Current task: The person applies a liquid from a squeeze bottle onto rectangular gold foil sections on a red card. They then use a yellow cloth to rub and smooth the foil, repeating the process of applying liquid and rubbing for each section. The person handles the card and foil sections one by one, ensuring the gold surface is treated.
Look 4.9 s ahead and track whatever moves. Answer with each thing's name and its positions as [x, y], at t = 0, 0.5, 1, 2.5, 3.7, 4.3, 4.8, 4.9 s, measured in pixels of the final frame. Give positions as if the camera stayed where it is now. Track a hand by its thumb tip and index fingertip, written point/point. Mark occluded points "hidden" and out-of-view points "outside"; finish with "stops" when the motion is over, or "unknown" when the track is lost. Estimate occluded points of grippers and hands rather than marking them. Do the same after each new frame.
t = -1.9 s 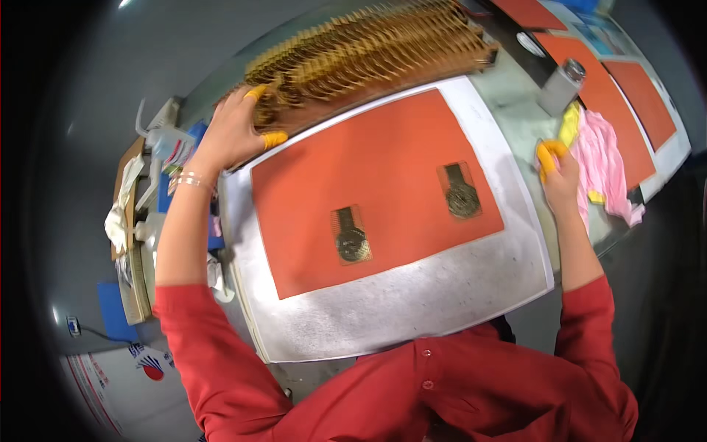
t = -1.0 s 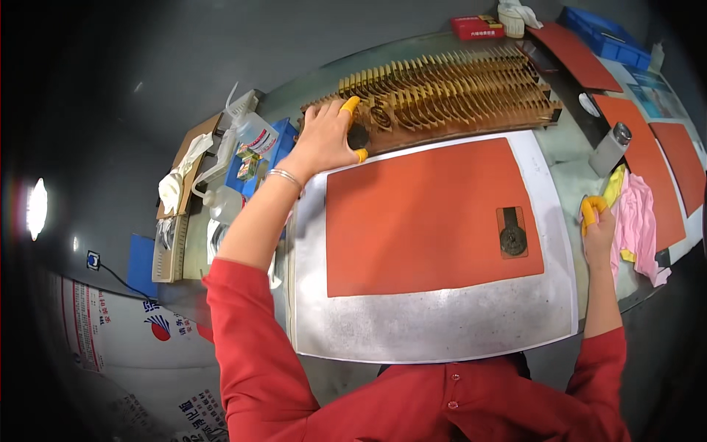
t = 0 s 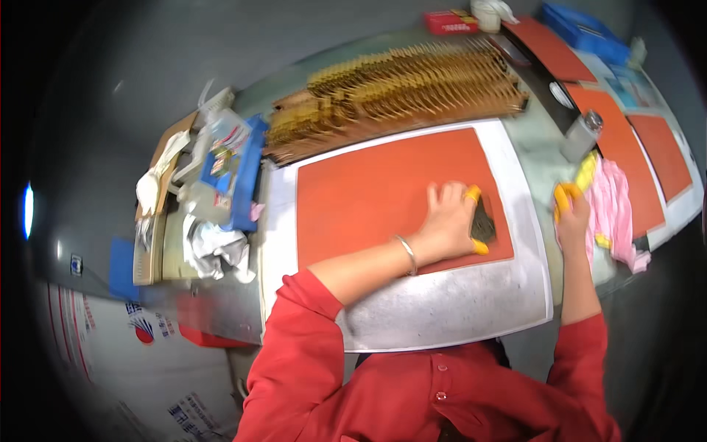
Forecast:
gold and black rectangular plate: [482, 223] [465, 220] [335, 112] hidden hidden hidden hidden hidden
gold and black rectangular plate: hidden hidden hidden [459, 226] [424, 229] [417, 231] [472, 232] [472, 232]
pink wiping cloth with pad: [561, 206] [558, 201] [557, 202] [558, 203] [557, 202] [558, 203] [547, 198] [545, 198]
left hand: [482, 248]/[473, 193] [464, 240]/[460, 184] [333, 126]/[328, 81] [447, 245]/[470, 185] [424, 249]/[422, 201] [409, 258]/[409, 201] [493, 130]/[483, 100] [476, 52]/[465, 29]
right hand: [557, 190]/[555, 191] [555, 185]/[554, 186] [555, 187]/[553, 187] [554, 186]/[552, 187] [554, 185]/[552, 183] [554, 189]/[552, 186] [540, 191]/[539, 193] [539, 193]/[538, 195]

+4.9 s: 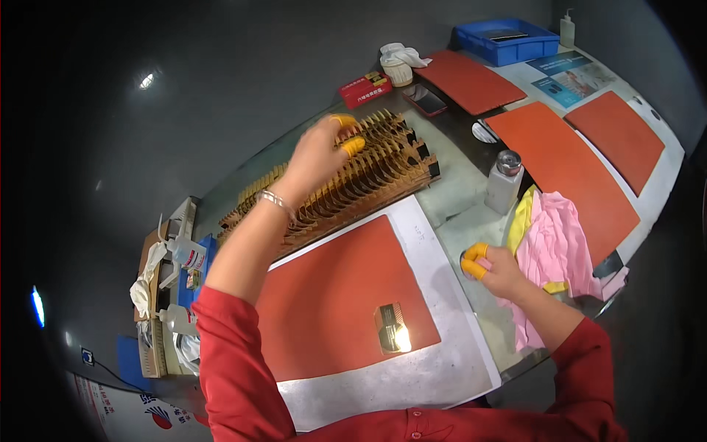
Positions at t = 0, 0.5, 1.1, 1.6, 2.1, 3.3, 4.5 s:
gold and black rectangular plate: hidden hidden [387, 122] [330, 236] [350, 336] hidden [345, 338]
pink wiping cloth with pad: [473, 266] [473, 277] [472, 278] [482, 265] [478, 252] [479, 287] [490, 276]
left hand: [358, 145]/[347, 120] [373, 142]/[361, 114] [400, 137]/[379, 106] [339, 259]/[333, 202] [342, 352]/[346, 304] [411, 85]/[402, 101] [382, 191]/[382, 137]
right hand: [465, 264]/[465, 265] [463, 277]/[463, 275] [464, 277]/[463, 276] [473, 262]/[472, 263] [470, 245]/[470, 245] [473, 288]/[473, 283] [481, 269]/[480, 271]

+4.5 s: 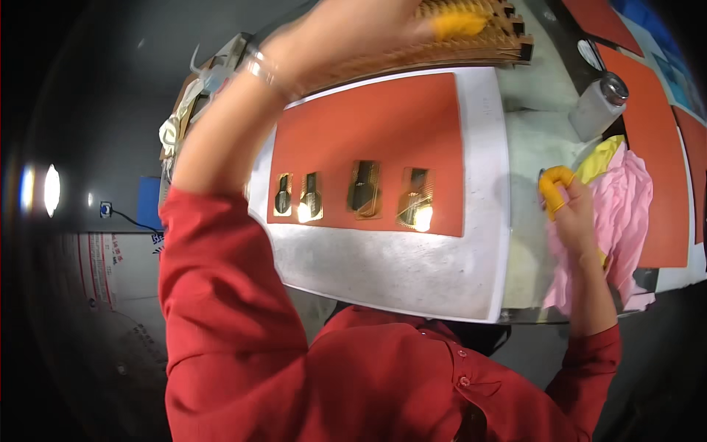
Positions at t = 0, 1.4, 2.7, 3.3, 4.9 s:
gold and black rectangular plate: [310, 197] [312, 199] hidden [249, 222] [249, 222]
pink wiping cloth with pad: [548, 197] [547, 199] [244, 240] [210, 135] [339, 190]
left hand: [469, 23]/outside [321, 224]/[316, 169] [239, 227]/[242, 199] [217, 148]/[201, 149] [285, 192]/[279, 165]
right hand: [542, 183]/[540, 185] [544, 176]/[541, 172] [222, 220]/[224, 213] [186, 113]/[183, 119] [295, 196]/[303, 186]

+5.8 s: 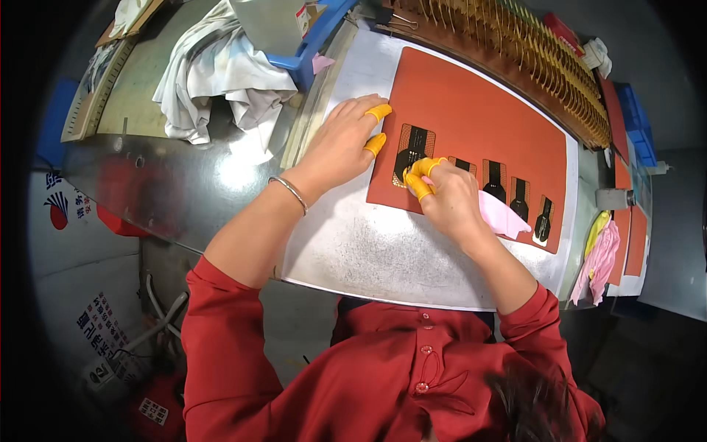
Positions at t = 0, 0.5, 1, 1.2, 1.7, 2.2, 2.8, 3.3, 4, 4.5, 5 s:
pink wiping cloth with pad: [497, 214] [499, 196] [504, 179] [500, 184] [505, 165] [505, 161] [502, 199] [503, 199] [506, 177] [509, 190] [508, 186]
left hand: [376, 138]/[390, 109] [367, 120]/[373, 107] [306, 80]/[304, 99] [289, 82]/[301, 90] [284, 82]/[298, 92] [295, 81]/[305, 92] [301, 77]/[308, 90] [307, 79]/[311, 88] [306, 81]/[309, 88] stops
right hand: [413, 179]/[419, 174] [413, 164]/[416, 158] [417, 153]/[418, 146] [417, 156]/[416, 150] [419, 140]/[421, 133] [419, 136]/[420, 132] [416, 177]/[420, 172] [418, 175]/[417, 168] [424, 150]/[426, 144] [424, 166]/[425, 159] [426, 156]/[428, 150]

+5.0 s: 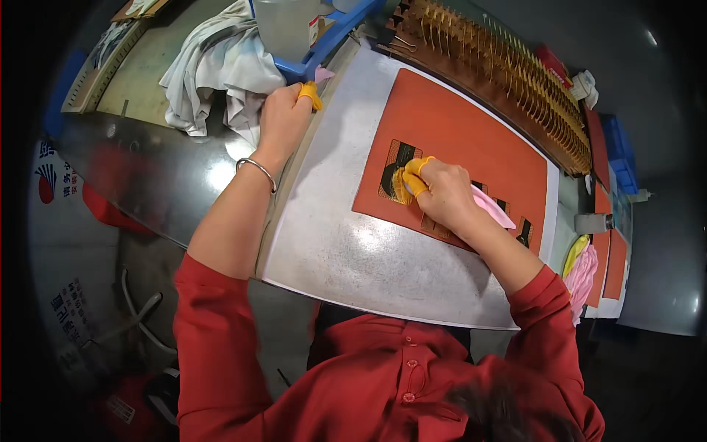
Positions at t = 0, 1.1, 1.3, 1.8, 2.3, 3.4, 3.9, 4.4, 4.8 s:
pink wiping cloth with pad: [489, 207] [492, 189] [488, 181] [488, 193] [486, 206] [407, 176] [378, 27] [355, 16] [362, 17]
translucent squeeze bottle: [286, 25] [286, 25] [286, 25] [286, 25] [286, 25] [286, 25] [284, 11] stops
left hand: [304, 94]/[308, 100] [306, 96]/[307, 102] [306, 95]/[307, 102] [302, 92]/[306, 98] [304, 92]/[305, 100] [322, 99]/[315, 108] [307, 30]/[260, 10] [301, 32]/[264, 17] [301, 30]/[266, 17]
right hand: [412, 174]/[415, 168] [414, 156]/[417, 151] [411, 153]/[413, 148] [401, 178]/[406, 174] [409, 188]/[412, 184] [408, 160]/[407, 161] outside outside outside

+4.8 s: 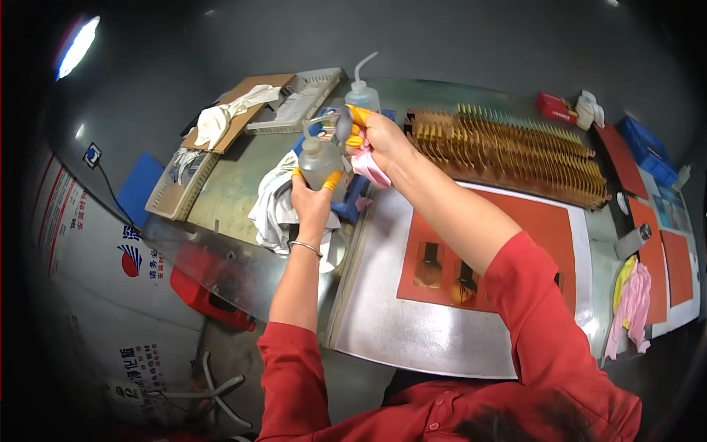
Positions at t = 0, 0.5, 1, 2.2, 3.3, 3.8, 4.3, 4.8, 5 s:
pink wiping cloth with pad: [367, 165] [507, 213] [531, 301] [530, 297] [533, 300] [531, 293] [536, 300] [523, 270] [522, 266]
translucent squeeze bottle: [320, 162] [325, 183] stops
left hand: [336, 175]/[310, 167] [372, 204]/[361, 187] [376, 212]/[370, 203] [378, 215]/[375, 208] [384, 218]/[379, 217] [381, 218]/[377, 216] stops
right hand: [348, 116]/[345, 118] [467, 172]/[470, 181] [468, 295]/[470, 289] [464, 285]/[467, 281] [469, 290]/[473, 287] [466, 285]/[470, 281] [473, 292]/[475, 287] [470, 266]/[472, 263] [469, 258]/[472, 255]

